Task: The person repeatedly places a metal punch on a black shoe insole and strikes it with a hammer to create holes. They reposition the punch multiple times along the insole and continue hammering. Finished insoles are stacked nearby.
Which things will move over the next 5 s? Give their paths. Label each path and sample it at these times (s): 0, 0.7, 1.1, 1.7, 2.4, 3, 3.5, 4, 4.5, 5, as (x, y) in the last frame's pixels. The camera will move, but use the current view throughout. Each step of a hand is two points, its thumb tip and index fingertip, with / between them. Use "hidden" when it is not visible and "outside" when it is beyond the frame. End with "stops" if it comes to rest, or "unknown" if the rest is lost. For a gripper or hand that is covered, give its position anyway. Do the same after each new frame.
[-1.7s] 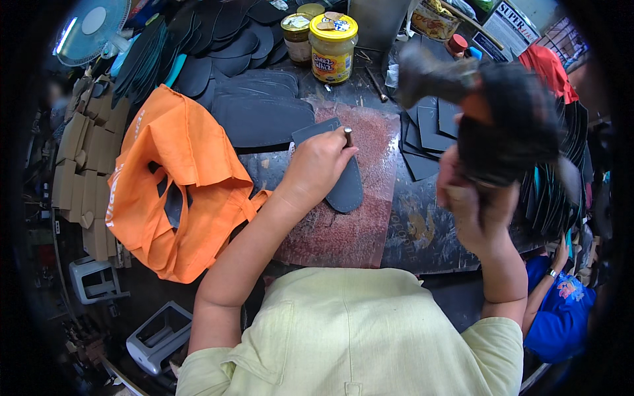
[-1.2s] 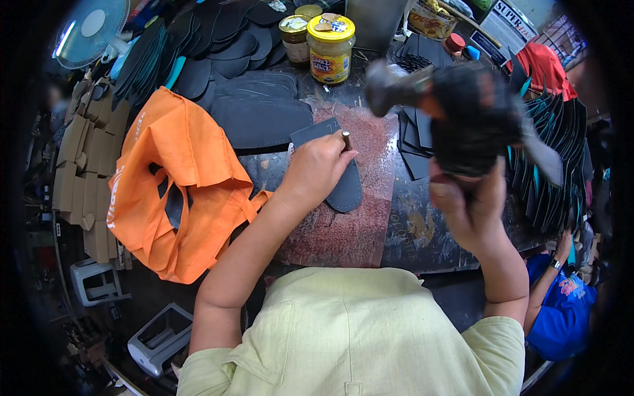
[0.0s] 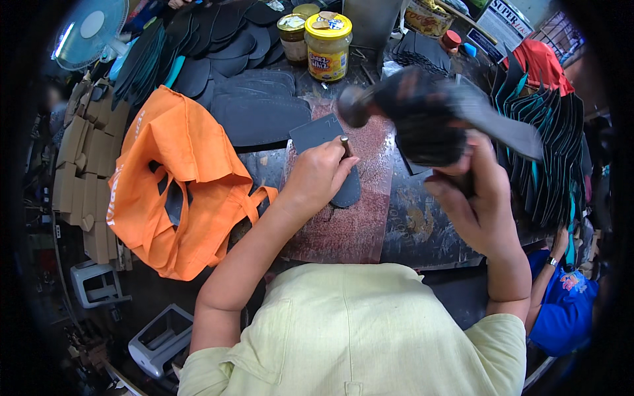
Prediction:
hammer with black-taped head: (432, 127) (387, 163) (391, 168) (400, 182) (399, 172) (414, 129) (461, 117) (438, 111) (427, 121) (443, 129)
metal punch: (346, 147) hidden hidden (297, 116) (330, 132) (345, 142) (338, 136) (340, 138) (342, 141) (344, 146)
black shoe insole: (337, 170) (337, 170) (337, 170) (328, 155) (299, 130) (300, 137) stops
left hand: (354, 161)/(344, 156) (359, 170)/(350, 163) (357, 174)/(349, 167) (304, 128)/(294, 126) (338, 143)/(333, 140) (346, 149)/(340, 143) (346, 149)/(335, 146) (349, 151)/(337, 150) (351, 155)/(341, 151) (352, 161)/(341, 157)
right hand: (417, 189)/(430, 141) (413, 202)/(415, 162) (412, 206)/(418, 173) (412, 216)/(418, 188) (413, 202)/(419, 173) (408, 177)/(417, 132) (413, 179)/(434, 125) (420, 179)/(439, 116) (414, 187)/(429, 135) (414, 192)/(434, 141)

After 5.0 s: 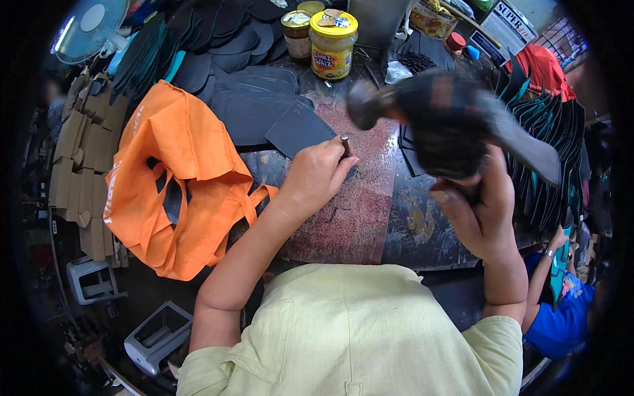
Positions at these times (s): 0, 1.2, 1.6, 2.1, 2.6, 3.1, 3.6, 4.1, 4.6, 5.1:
hammer with black-taped head: (450, 133) (376, 163) (480, 135) (518, 134) (432, 178) (405, 181) (408, 179) (405, 171) (420, 149) (377, 136)
metal punch: (347, 146) hidden (336, 157) (329, 155) (342, 171) (348, 150) (305, 155) (329, 124) (341, 124) (340, 124)
black shoe insole: (304, 136) (304, 136) (304, 136) (304, 136) (304, 136) (340, 169) (325, 181) (331, 194) stops
left hand: (355, 161)/(343, 157) (350, 172)/(340, 165) (347, 173)/(338, 169) (342, 171)/(334, 168) (344, 177)/(337, 174) (337, 158)/(338, 146) (315, 160)/(309, 163) (341, 135)/(337, 134) (349, 137)/(341, 135) (348, 145)/(346, 136)
right hand: (418, 195)/(440, 144) (405, 201)/(407, 163) (419, 200)/(443, 145) (446, 206)/(480, 128) (412, 216)/(420, 176) (407, 211)/(417, 186) (409, 209)/(419, 185) (410, 202)/(420, 174) (429, 193)/(438, 156) (403, 176)/(407, 138)

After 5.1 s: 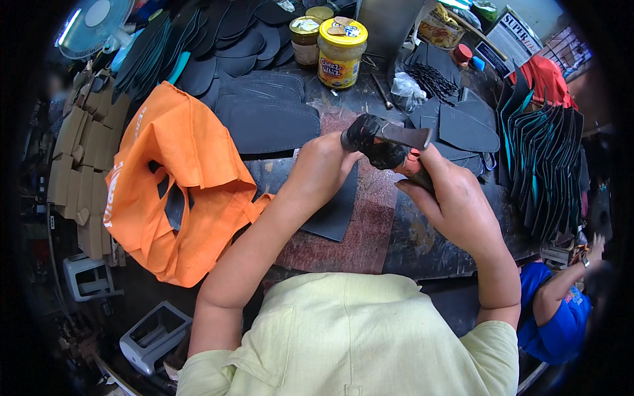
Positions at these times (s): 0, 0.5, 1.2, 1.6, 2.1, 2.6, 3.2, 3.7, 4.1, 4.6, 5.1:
hammer with black-taped head: (384, 148) (418, 144) (438, 131) (394, 156) (389, 154) (544, 144) (439, 154) (432, 154) (392, 173) (389, 180) (387, 182)
metal punch: (346, 133) (345, 133) (350, 140) (350, 142) (350, 144) (350, 147) (360, 162) (350, 150) hidden hidden hidden
left hand: (354, 155)/(352, 146) (354, 149)/(341, 146) (356, 154)/(348, 150) (359, 160)/(348, 154) (357, 163)/(349, 156) (356, 162)/(349, 161) (358, 171)/(354, 165) (357, 168)/(346, 163) (359, 175)/(350, 167) (359, 178)/(351, 172) (358, 184)/(351, 175)
right hand: (409, 190)/(414, 152) (428, 192)/(439, 154) (440, 185)/(454, 133) (418, 196)/(427, 163) (413, 198)/(419, 160) (493, 209)/(521, 145) (429, 204)/(438, 175) (441, 205)/(449, 160) (415, 212)/(422, 179) (415, 214)/(421, 172) (413, 217)/(424, 176)

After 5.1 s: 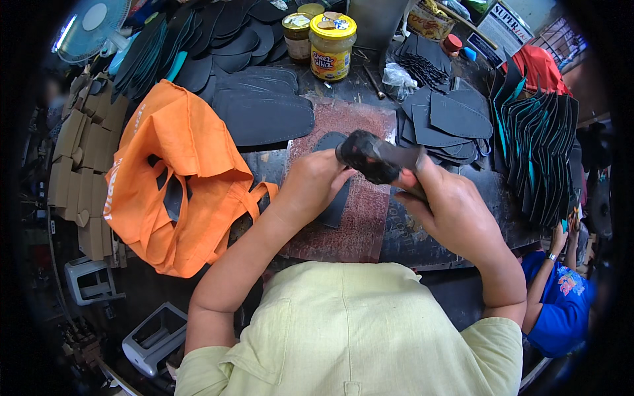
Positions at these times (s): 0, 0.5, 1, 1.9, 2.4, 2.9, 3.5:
hammer with black-taped head: (379, 164) (380, 166) (378, 170) (504, 164) (537, 176) (380, 141) (337, 159)
metal punch: hidden hidden hidden (343, 170) (342, 174) (286, 136) (233, 129)
left hand: (352, 171)/(346, 163) (351, 176)/(342, 169) (349, 180)/(340, 172) (348, 184)/(341, 175) (348, 189)/(339, 184) (303, 147)/(294, 144) (242, 135)/(236, 134)
right hand: (407, 199)/(416, 157) (411, 201)/(411, 166) (406, 206)/(410, 176) (431, 217)/(455, 170) (444, 226)/(465, 165) (399, 171)/(396, 145) (367, 183)/(359, 152)

